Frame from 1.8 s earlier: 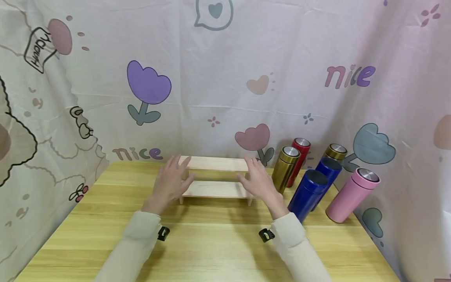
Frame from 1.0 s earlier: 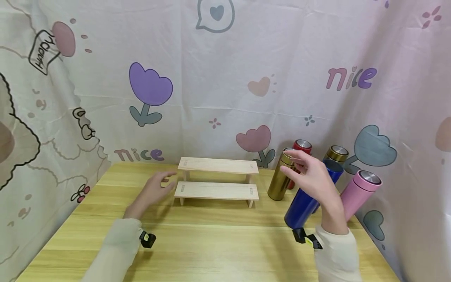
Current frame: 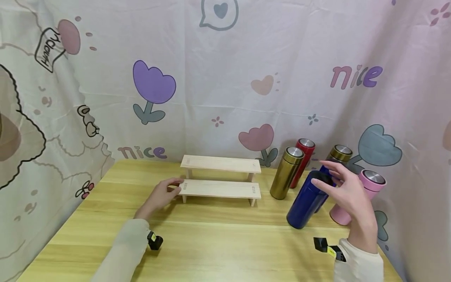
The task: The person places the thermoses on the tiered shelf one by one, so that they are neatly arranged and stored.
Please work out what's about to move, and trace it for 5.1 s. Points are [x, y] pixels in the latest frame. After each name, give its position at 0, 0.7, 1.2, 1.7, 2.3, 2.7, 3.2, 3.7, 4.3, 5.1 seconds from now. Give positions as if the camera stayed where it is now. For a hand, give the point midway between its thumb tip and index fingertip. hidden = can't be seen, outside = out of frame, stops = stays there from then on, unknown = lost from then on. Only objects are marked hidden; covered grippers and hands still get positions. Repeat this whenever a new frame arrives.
blue thermos: [309, 200] [309, 200] [309, 202] [309, 201] [309, 201] [309, 201] [306, 200] [301, 197] [290, 186] [275, 177]
right hand: [316, 171] [316, 183] [312, 188] [311, 189] [311, 189] [310, 188] [307, 188] [300, 185] [287, 173] [273, 162]

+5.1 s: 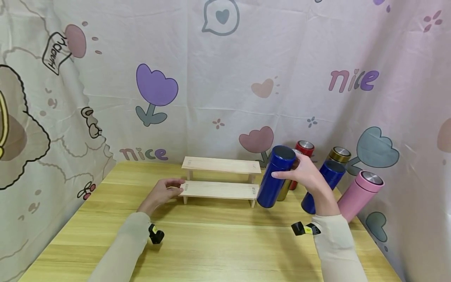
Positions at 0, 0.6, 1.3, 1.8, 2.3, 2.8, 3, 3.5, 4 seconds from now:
blue thermos: [276, 177] [265, 169] [252, 159] [245, 156] [232, 148] [220, 142] [215, 142] [208, 139] [206, 139]
right hand: [273, 163] [262, 155] [248, 144] [241, 138] [227, 129] [213, 124] [209, 123] [201, 122] [198, 120]

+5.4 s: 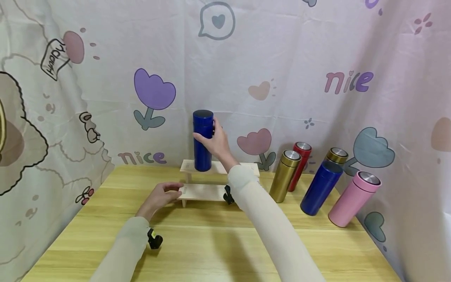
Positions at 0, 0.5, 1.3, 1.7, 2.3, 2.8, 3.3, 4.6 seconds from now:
right hand: [197, 124] [203, 132] [238, 149] [262, 151] [290, 158] [295, 168] [288, 172] [286, 173]

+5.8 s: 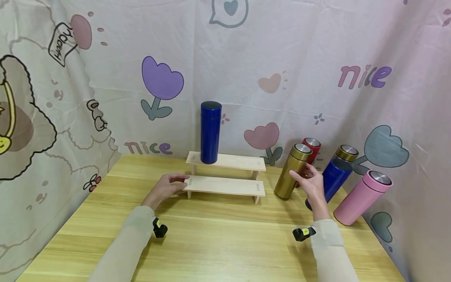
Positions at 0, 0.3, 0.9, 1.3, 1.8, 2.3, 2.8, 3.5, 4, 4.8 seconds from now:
gold thermos: [293, 171] [293, 170] [293, 166] [293, 163] [295, 155] [289, 149] [281, 147] [268, 145] [262, 141] [249, 135]
right hand: [295, 167] [296, 165] [297, 161] [297, 158] [297, 149] [292, 142] [283, 140] [270, 138] [264, 134] [250, 129]

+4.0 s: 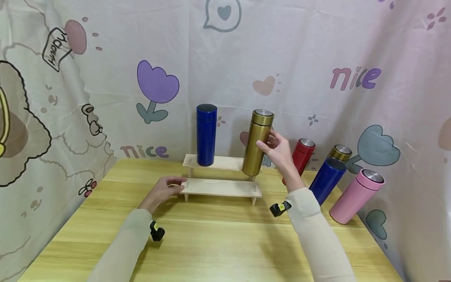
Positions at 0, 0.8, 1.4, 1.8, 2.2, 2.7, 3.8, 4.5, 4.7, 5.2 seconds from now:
gold thermos: [257, 143] [245, 137] [236, 138] stops
right hand: [259, 136] [246, 130] [235, 132] [233, 131] [233, 132] [233, 132] [234, 132] [260, 132] [275, 132] [297, 142]

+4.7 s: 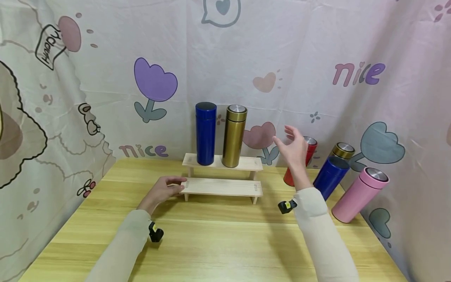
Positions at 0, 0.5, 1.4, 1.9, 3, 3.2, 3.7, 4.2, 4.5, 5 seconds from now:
red thermos: [301, 161] [301, 161] [301, 161] [300, 161] [286, 160] [285, 159] [285, 155] [285, 149] [285, 146] [285, 142]
right hand: [277, 130] [299, 140] [297, 165] [297, 165] [285, 161] [284, 160] [282, 156] [282, 150] [282, 147] [280, 144]

